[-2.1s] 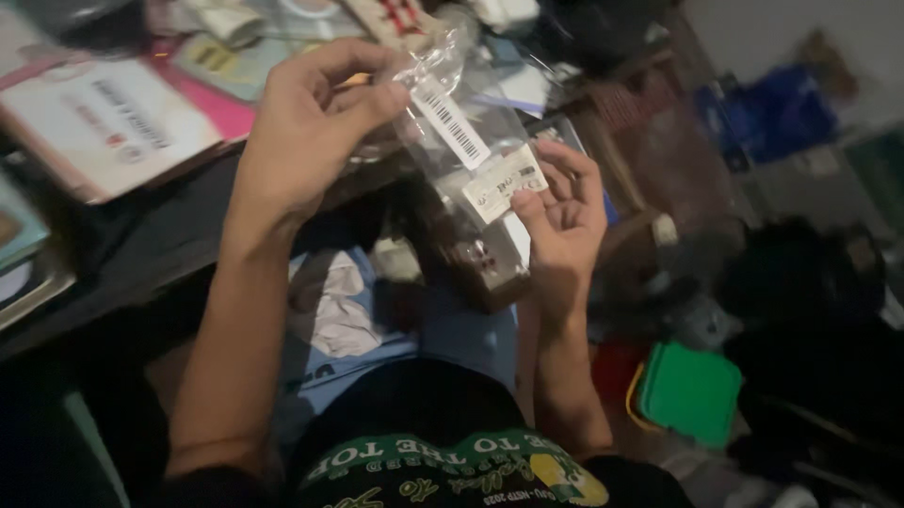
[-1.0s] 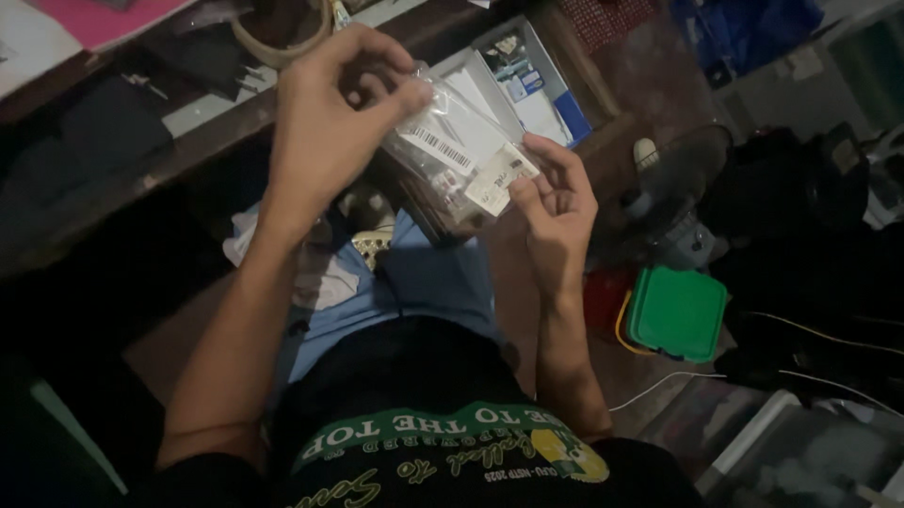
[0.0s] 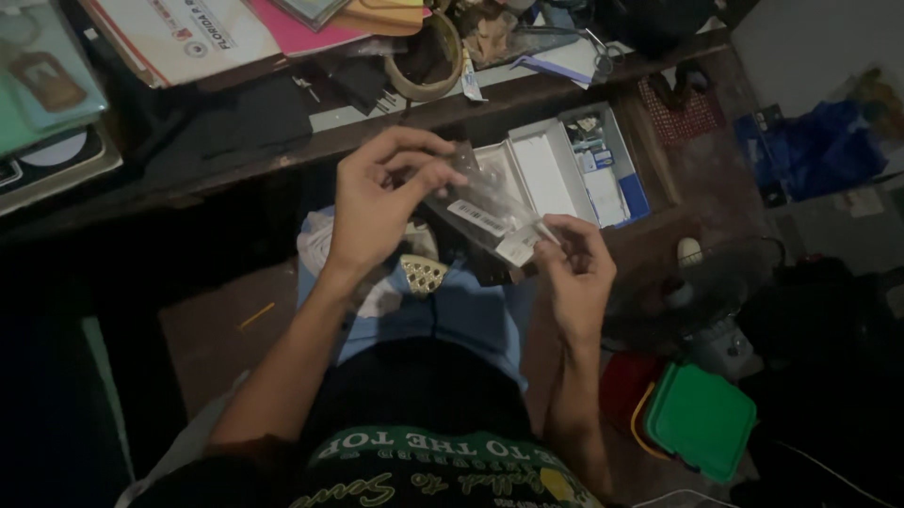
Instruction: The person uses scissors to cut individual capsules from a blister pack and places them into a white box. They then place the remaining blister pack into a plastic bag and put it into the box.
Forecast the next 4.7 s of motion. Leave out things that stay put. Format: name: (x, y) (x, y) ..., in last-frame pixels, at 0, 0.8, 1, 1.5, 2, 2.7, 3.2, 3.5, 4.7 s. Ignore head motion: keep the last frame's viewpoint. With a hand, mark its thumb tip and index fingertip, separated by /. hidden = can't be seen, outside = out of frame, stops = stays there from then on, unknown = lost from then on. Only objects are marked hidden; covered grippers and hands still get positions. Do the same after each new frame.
clear plastic bag with barcode labels: (483, 214) (444, 262) (420, 269) (421, 251) (423, 255) (436, 230) (400, 237) (359, 256) (451, 224)
keychain in a light blue packet: (42, 71) (42, 71) (42, 71) (42, 71) (42, 71) (42, 71) (42, 71) (42, 71) (552, 190)
left hand: (450, 171)/(446, 141) (484, 250)/(477, 200) (481, 256)/(481, 196) (437, 266)/(466, 227) (418, 268)/(452, 238) (447, 275)/(439, 193) (404, 277)/(384, 208) (375, 282)/(341, 207) (449, 271)/(434, 183)
right hand: (538, 242)/(549, 216) (485, 248)/(501, 234) (495, 251)/(505, 237) (499, 235)/(511, 226) (491, 243)/(487, 238) (478, 252)/(480, 233) (464, 237)/(463, 227) (264, 152)/(266, 148) (561, 259)/(563, 256)

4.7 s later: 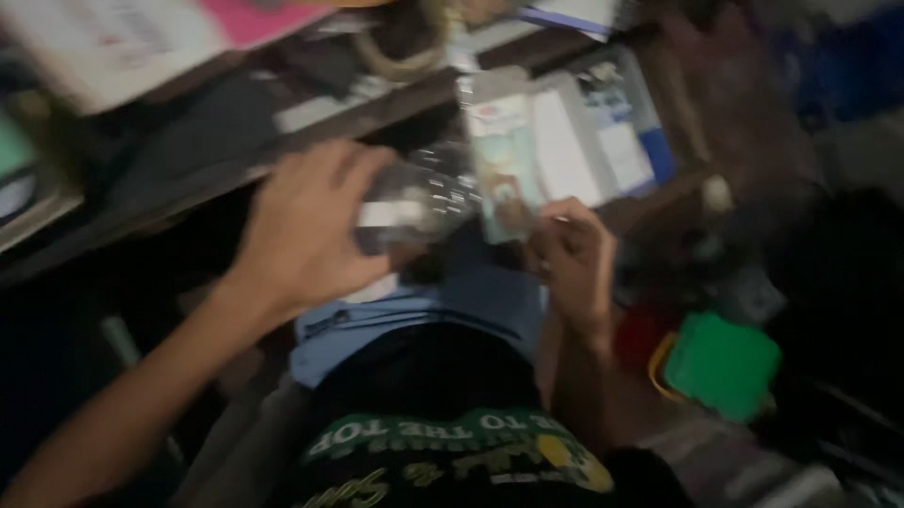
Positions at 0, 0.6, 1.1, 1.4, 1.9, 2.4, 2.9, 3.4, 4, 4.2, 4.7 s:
clear plastic bag with barcode labels: (412, 202) (355, 184) (253, 110) (187, 68) outside outside hidden hidden hidden hidden hidden
keychain in a light blue packet: (503, 155) (451, 161) (352, 169) (347, 129) (554, 128) (711, 142) (707, 102) (702, 136) (673, 153) (663, 148) (660, 143)
beige fabric pouch with red stripes: outside outside outside outside outside outside (583, 181) (566, 196) (558, 194) (556, 192) (560, 210)
left hand: (415, 255)/(382, 161) (371, 247)/(309, 141) (282, 191)/(184, 72) outside outside outside (568, 213)/(567, 140) (536, 216)/(540, 173) (536, 213)/(541, 175) (538, 212)/(539, 171) (547, 247)/(549, 166)
right hand: (541, 220)/(542, 217) (507, 220)/(505, 220) (465, 203)/(459, 212) (455, 178)/(451, 191) (544, 197)/(540, 204) (639, 211)/(629, 214) (639, 170)/(631, 168) (644, 201)/(632, 188) (634, 224)/(625, 211) (635, 223)/(626, 209) (631, 207)/(620, 199)

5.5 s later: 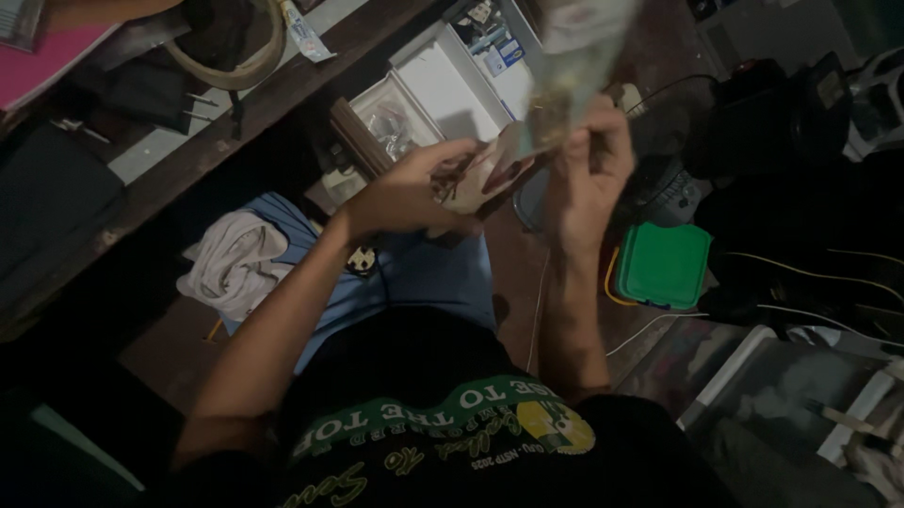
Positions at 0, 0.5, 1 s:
keychain in a light blue packet: (572, 63) (477, 130) (449, 60)
beige fabric pouch with red stripes: (487, 172) (476, 186) (471, 140)
left hand: (477, 236)/(498, 161) (454, 228)/(475, 167) (463, 176)/(474, 139)
right hand: (580, 129)/(569, 129) (524, 136)/(520, 132) (510, 114)/(513, 113)

